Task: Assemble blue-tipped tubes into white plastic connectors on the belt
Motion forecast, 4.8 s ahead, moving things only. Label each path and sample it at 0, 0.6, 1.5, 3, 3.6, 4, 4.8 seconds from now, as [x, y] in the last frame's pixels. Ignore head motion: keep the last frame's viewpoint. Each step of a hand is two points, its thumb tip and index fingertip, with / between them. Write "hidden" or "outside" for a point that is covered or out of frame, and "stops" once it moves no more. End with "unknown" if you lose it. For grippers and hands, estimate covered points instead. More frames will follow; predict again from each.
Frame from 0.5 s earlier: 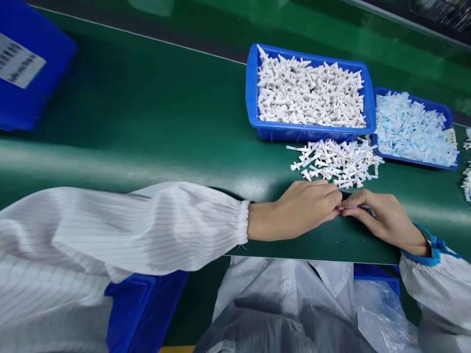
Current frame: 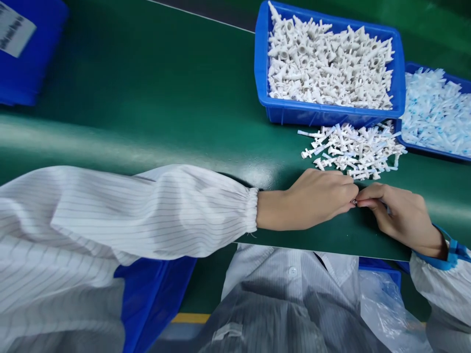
left hand: [354, 204]/[339, 203] [350, 199]/[340, 200] [336, 98]/[340, 102] [352, 207]/[339, 203] [357, 205]/[342, 204] [354, 200]/[342, 207] [359, 199]/[347, 195]
right hand: [364, 198]/[357, 207] [381, 203]/[365, 212] [428, 125]/[408, 145] [360, 208]/[357, 210] [367, 199]/[362, 207] [370, 202]/[362, 212] [375, 200]/[361, 205]

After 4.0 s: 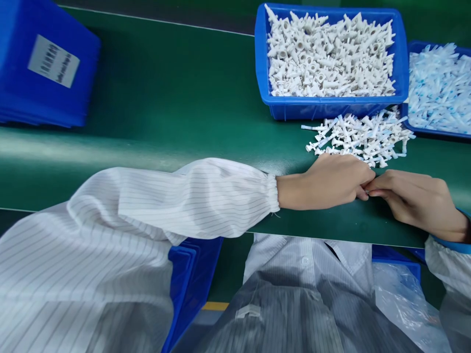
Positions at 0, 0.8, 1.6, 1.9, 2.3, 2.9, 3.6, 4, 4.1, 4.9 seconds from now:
white plastic connector: hidden hidden hidden hidden hidden [382, 167] [366, 189] [368, 191] [369, 192] [367, 198]
small bunch of blue-tipped tubes: hidden hidden [389, 197] [380, 194] [385, 186] [411, 176] [399, 186] [394, 181] [396, 184] hidden
left hand: [361, 188]/[349, 195] [367, 187]/[355, 184] [332, 80]/[332, 89] [331, 65]/[330, 81] [323, 84]/[325, 92] [380, 168]/[375, 169] [369, 191]/[367, 194] [371, 194]/[367, 193] [372, 195]/[368, 193] [372, 198]/[364, 199]
right hand: [377, 189]/[369, 198] [383, 186]/[369, 193] [367, 191]/[374, 205] [360, 189]/[354, 204] [369, 169]/[364, 187] [402, 143]/[396, 168] [386, 178]/[381, 193] [379, 187]/[378, 190] [378, 187]/[380, 191] [378, 200]/[374, 208]

